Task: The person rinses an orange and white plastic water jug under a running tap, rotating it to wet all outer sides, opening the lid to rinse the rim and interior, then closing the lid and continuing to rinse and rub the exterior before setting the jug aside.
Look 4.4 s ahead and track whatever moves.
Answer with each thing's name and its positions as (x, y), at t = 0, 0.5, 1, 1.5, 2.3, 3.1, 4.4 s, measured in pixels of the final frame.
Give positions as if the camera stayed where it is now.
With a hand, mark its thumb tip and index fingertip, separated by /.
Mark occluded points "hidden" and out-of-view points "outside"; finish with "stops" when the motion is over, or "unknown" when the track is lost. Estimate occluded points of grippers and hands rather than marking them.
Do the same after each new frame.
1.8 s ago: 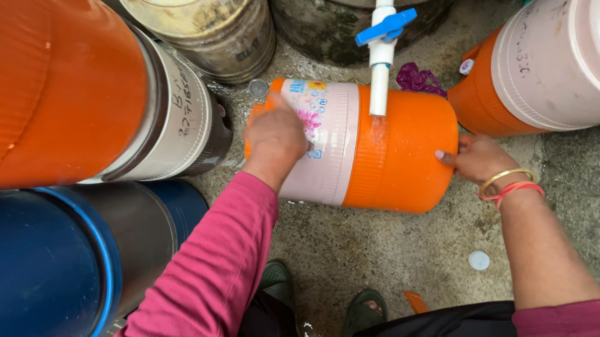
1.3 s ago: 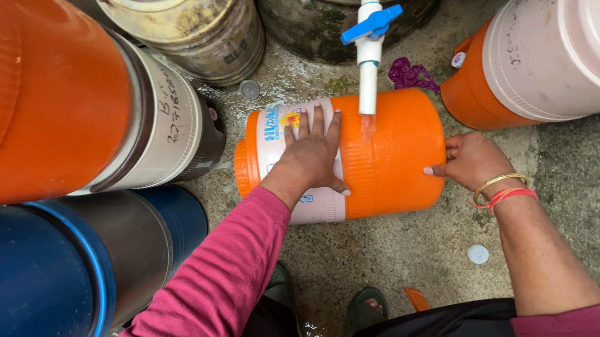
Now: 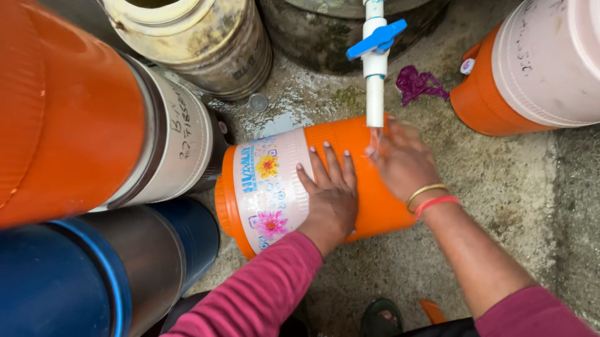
orange and white plastic water jug: (321, 185) (311, 191) (406, 187) (419, 209) (420, 217) stops
left hand: (347, 206)/(343, 147) (387, 214)/(389, 171) (411, 241)/(436, 202) (376, 158)/(354, 127) (383, 155)/(370, 123) (385, 149)/(373, 121) (388, 147)/(375, 117)
right hand: (369, 151)/(376, 132) (375, 150)/(377, 158) (419, 168)/(485, 142) (367, 225)/(385, 188) (440, 242)/(437, 189) (484, 271)/(457, 199) (434, 276)/(395, 244)

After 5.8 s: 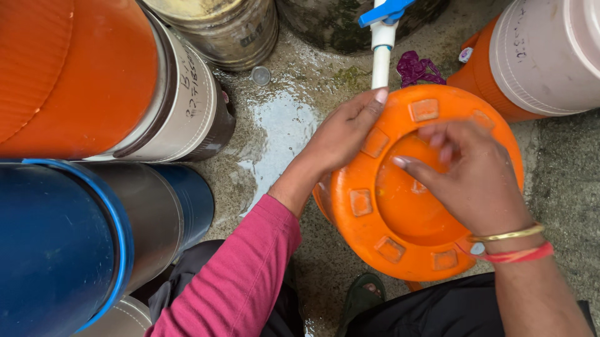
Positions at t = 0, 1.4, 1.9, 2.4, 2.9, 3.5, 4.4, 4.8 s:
orange and white plastic water jug: (417, 183) (410, 185) (419, 180) (421, 168) (408, 201) (388, 193) (308, 181) (305, 178)
left hand: (385, 98)/(388, 96) (390, 106)/(400, 99) (389, 96)/(395, 93) (381, 99)/(386, 94) (432, 130)/(426, 103) (401, 145)/(376, 129) (238, 144)/(198, 173) (299, 117)/(295, 106)
right hand: (402, 167)/(427, 141) (444, 139)/(465, 121) (407, 201)/(412, 204) (383, 256)/(428, 218) (400, 213)/(452, 221) (419, 183)/(454, 173) (346, 153)/(362, 144) (308, 157)/(351, 135)

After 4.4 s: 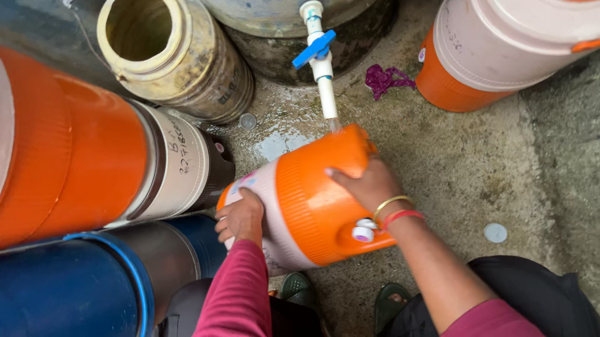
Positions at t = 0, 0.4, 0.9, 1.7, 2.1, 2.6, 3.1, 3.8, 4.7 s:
left hand: (241, 185)/(213, 218) (280, 150)/(278, 140) (322, 152)/(297, 130) (328, 147)/(300, 126) (335, 53)/(307, 23) (331, 37)/(320, 8) (328, 36)/(314, 17) (300, 90)/(282, 64) (309, 140)/(297, 121)
right hand: (328, 171)/(345, 159) (293, 183)/(330, 154) (291, 199)/(332, 162) (300, 202)/(334, 167) (305, 187)/(338, 159) (292, 197)/(326, 158) (296, 191)/(336, 152) (295, 180)/(328, 144) (312, 176)/(320, 144)

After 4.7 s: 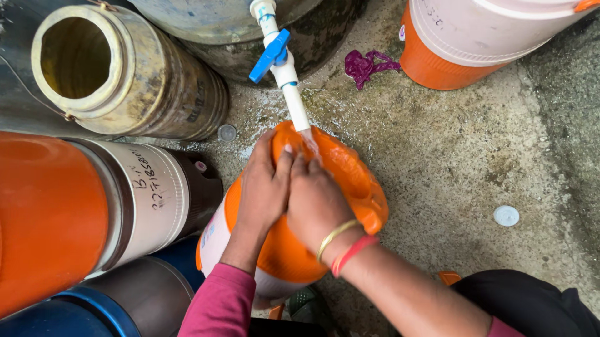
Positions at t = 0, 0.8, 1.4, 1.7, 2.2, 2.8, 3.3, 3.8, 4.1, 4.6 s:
orange and white plastic water jug: (286, 217) (285, 220) (287, 218) (284, 217) (283, 217) (290, 221) (278, 219) (276, 208) (277, 203) (282, 202)
left hand: (288, 151)/(273, 130) (298, 155)/(279, 133) (307, 159)/(292, 135) (293, 157)/(279, 128) (293, 152)/(296, 145) (316, 175)/(278, 135) (294, 167)/(285, 136) (325, 228)/(295, 139) (328, 202)/(301, 132) (321, 184)/(292, 144)
right hand: (298, 189)/(302, 152) (305, 193)/(316, 155) (311, 197)/(323, 164) (303, 192)/(306, 156) (294, 198)/(307, 158) (312, 182)/(309, 135) (299, 183)/(301, 173) (321, 138)/(302, 142) (316, 146)/(306, 133) (329, 134)/(322, 150)

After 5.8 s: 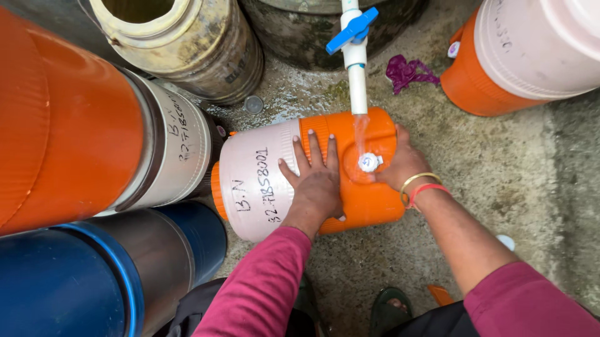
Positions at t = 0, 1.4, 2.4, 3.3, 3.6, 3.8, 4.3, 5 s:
orange and white plastic water jug: (309, 174) (311, 187) (315, 182) (313, 184) (314, 183) (315, 183) (317, 184) (316, 177)
left hand: (343, 218)/(328, 136) (339, 214)/(339, 164) (333, 195)/(342, 151) (329, 201)/(340, 156) (332, 202)/(340, 156) (332, 198)/(340, 154) (335, 198)/(342, 154) (334, 187)/(340, 141)
right hand: (371, 178)/(400, 121) (370, 181)/(397, 161) (367, 165)/(389, 128) (383, 159)/(398, 135) (380, 163)/(398, 129) (385, 156)/(390, 127) (370, 76)/(390, 26) (325, 38)/(354, 29)

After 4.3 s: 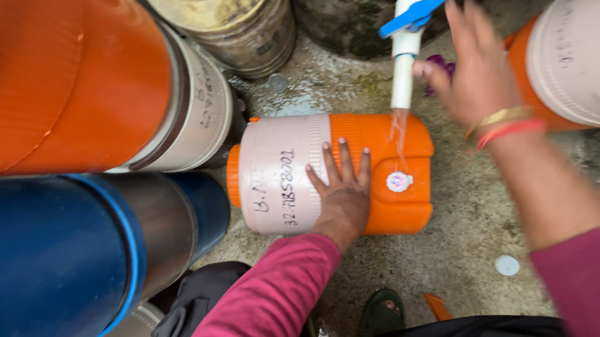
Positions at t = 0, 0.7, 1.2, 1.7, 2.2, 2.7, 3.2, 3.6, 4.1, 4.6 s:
orange and white plastic water jug: (332, 175) (331, 168) (332, 166) (337, 167) (340, 169) (337, 171) (339, 170) (343, 168) (340, 167) (338, 167)
left hand: (348, 193)/(363, 149) (349, 181)/(363, 135) (354, 179)/(365, 130) (367, 181)/(375, 132) (365, 190)/(375, 137) (382, 184)/(380, 141) (378, 192)/(379, 143) (373, 184)/(379, 133) (372, 187)/(379, 134) (366, 181)/(374, 134)
right hand: (413, 71)/(446, 19) (374, 22)/(406, 16) (399, 128)/(405, 104) (414, 211)/(401, 176) (400, 153)/(436, 124) (397, 174)/(380, 106) (399, 174)/(372, 110) (425, 159)/(432, 118) (463, 89)/(495, 66) outside

